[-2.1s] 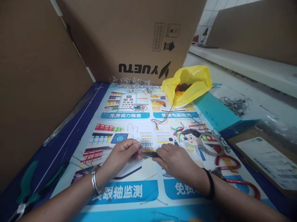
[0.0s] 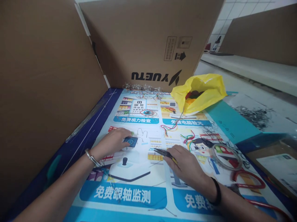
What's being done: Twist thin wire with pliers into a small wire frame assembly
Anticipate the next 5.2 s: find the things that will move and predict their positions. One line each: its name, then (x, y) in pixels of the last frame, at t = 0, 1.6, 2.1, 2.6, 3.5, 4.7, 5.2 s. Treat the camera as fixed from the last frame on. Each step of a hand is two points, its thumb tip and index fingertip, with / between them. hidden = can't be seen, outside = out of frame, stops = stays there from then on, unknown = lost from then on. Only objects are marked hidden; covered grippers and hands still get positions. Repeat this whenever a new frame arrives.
black-jawed pliers with yellow handles: (166, 154) (165, 154) (157, 135) (155, 133) (153, 129) (147, 144) (148, 143)
left hand: (130, 144)/(133, 137) (134, 143)/(138, 145) (131, 134)/(140, 133) unknown
right hand: (166, 157)/(167, 156) (166, 157)/(168, 157) (158, 137)/(163, 136) (156, 135)/(161, 133) (154, 131)/(158, 130) (152, 145)/(154, 145) (151, 146)/(154, 145)

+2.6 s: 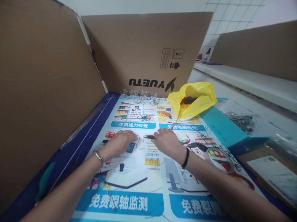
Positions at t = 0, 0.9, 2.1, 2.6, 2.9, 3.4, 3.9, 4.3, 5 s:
black-jawed pliers with yellow handles: (152, 138) (150, 134) (144, 149) (145, 148) (145, 148) (145, 146) (163, 147) (165, 155) (166, 152)
right hand: (153, 140)/(157, 138) (151, 136)/(154, 135) (149, 151)/(151, 150) (148, 152)/(151, 150) (147, 152)/(151, 150) (146, 150)/(151, 149) (164, 149)/(169, 148) (168, 158)/(173, 157) (167, 155)/(171, 155)

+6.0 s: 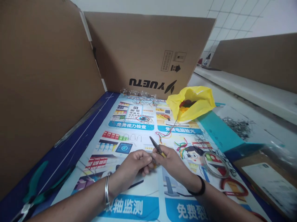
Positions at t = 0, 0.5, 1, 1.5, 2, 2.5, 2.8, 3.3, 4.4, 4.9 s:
black-jawed pliers with yellow handles: (157, 147) (156, 147) (151, 140) (143, 139) (148, 141) (142, 137) (139, 137) (140, 135) (137, 135) (139, 134)
left hand: (153, 157)/(151, 163) (154, 160)/(147, 164) (142, 147)/(140, 152) (110, 122)/(109, 126) (109, 125)/(110, 127) (123, 139)/(121, 140) (122, 138)/(121, 140) (123, 133)/(123, 135) (126, 134)/(127, 136) (129, 132)/(130, 135)
right hand: (153, 153)/(154, 157) (152, 155)/(153, 158) (150, 145)/(150, 149) (144, 142)/(145, 144) (148, 143)/(152, 143) (142, 139)/(147, 138) (140, 139)/(144, 138) (140, 137)/(144, 140) (137, 136)/(143, 142) (138, 135)/(143, 141)

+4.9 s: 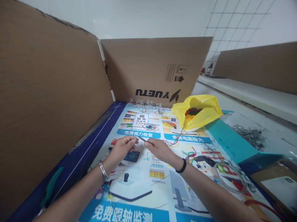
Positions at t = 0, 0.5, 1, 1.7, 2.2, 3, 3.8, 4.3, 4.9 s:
black-jawed pliers with yellow handles: (147, 142) (146, 143) (144, 143) (144, 145) (148, 139) (147, 138) (149, 139) (162, 152) (160, 159)
round thin wire frame: hidden hidden hidden hidden hidden hidden hidden (146, 159) (145, 167)
left hand: (137, 140)/(138, 143) (138, 141)/(137, 147) (139, 143)/(138, 147) (138, 143)/(137, 148) (125, 130)/(123, 134) (129, 123)/(127, 124) (127, 124)/(128, 126) (142, 148)/(143, 152) (141, 157)/(142, 160)
right hand: (146, 143)/(151, 150) (145, 144)/(150, 150) (144, 145)/(148, 152) (144, 146)/(149, 153) (147, 141)/(150, 147) (148, 140)/(150, 147) (149, 140)/(152, 148) (162, 155)/(169, 163) (160, 163)/(163, 166)

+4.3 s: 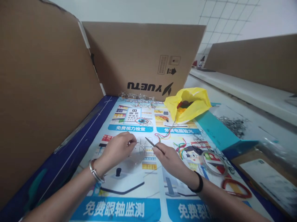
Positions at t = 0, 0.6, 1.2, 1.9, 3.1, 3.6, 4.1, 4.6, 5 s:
black-jawed pliers with yellow handles: (153, 145) (152, 152) (150, 152) (149, 151) (150, 156) (152, 156) (149, 159) stops
round thin wire frame: (137, 153) (137, 161) stops
left hand: (133, 142)/(135, 146) (132, 151)/(133, 154) (131, 153)/(134, 152) (136, 152)/(141, 152) (141, 152)/(142, 154) (134, 143)/(133, 147) (136, 145)/(135, 151) stops
right hand: (153, 148)/(160, 155) (152, 155)/(155, 158) (151, 155)/(153, 158) (150, 155)/(152, 158) (149, 160)/(152, 161) (152, 160)/(156, 160) (151, 162)/(155, 159) (151, 161)/(154, 156) (155, 161)/(154, 156)

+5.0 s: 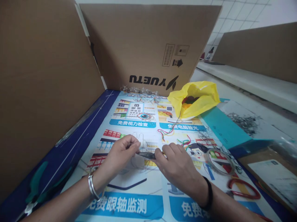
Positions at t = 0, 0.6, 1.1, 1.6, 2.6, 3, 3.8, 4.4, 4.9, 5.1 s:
black-jawed pliers with yellow handles: (151, 156) (151, 157) (156, 153) (156, 152) (155, 156) (155, 157) (157, 157) (159, 150) (161, 148) (162, 147)
left hand: (139, 143)/(137, 149) (139, 145)/(139, 149) (135, 141)/(135, 146) (139, 144)/(140, 148) (141, 144)/(139, 150) (142, 146)/(143, 148) (142, 147)/(144, 152) (141, 146)/(148, 147) (147, 144)/(153, 143) (146, 142)/(150, 140)
right hand: (158, 158)/(157, 153) (153, 161)/(157, 162) (158, 156)/(162, 157) (159, 156)/(163, 156) (158, 159)/(163, 158) (162, 157)/(163, 156) (156, 161)/(159, 162) (159, 154)/(162, 155) (161, 152)/(164, 154) (162, 150)/(165, 151)

